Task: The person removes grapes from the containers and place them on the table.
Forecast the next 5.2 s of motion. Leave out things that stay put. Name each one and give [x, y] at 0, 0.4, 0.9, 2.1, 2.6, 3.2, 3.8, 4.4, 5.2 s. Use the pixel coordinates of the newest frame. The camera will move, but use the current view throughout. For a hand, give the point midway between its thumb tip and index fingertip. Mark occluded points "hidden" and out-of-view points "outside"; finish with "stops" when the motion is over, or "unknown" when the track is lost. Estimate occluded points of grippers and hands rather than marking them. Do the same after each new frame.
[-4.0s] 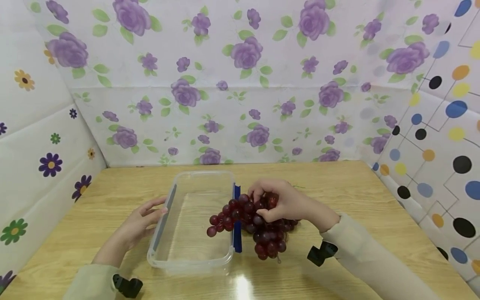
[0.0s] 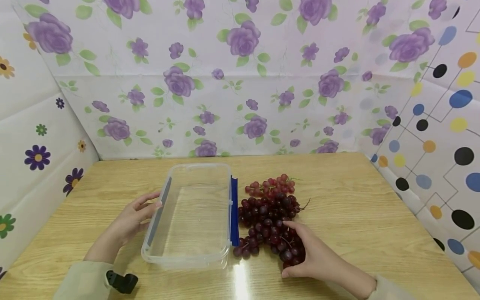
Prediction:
right hand: [278, 241] [281, 243] [287, 237] [301, 225] [294, 230] [298, 238] [300, 238] [303, 235] [303, 226]

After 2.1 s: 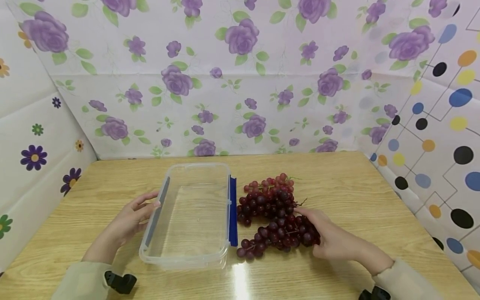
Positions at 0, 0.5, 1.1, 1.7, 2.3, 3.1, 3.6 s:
right hand: [300, 225] [293, 230] [297, 238] [299, 238] [302, 234] [302, 226] [305, 206]

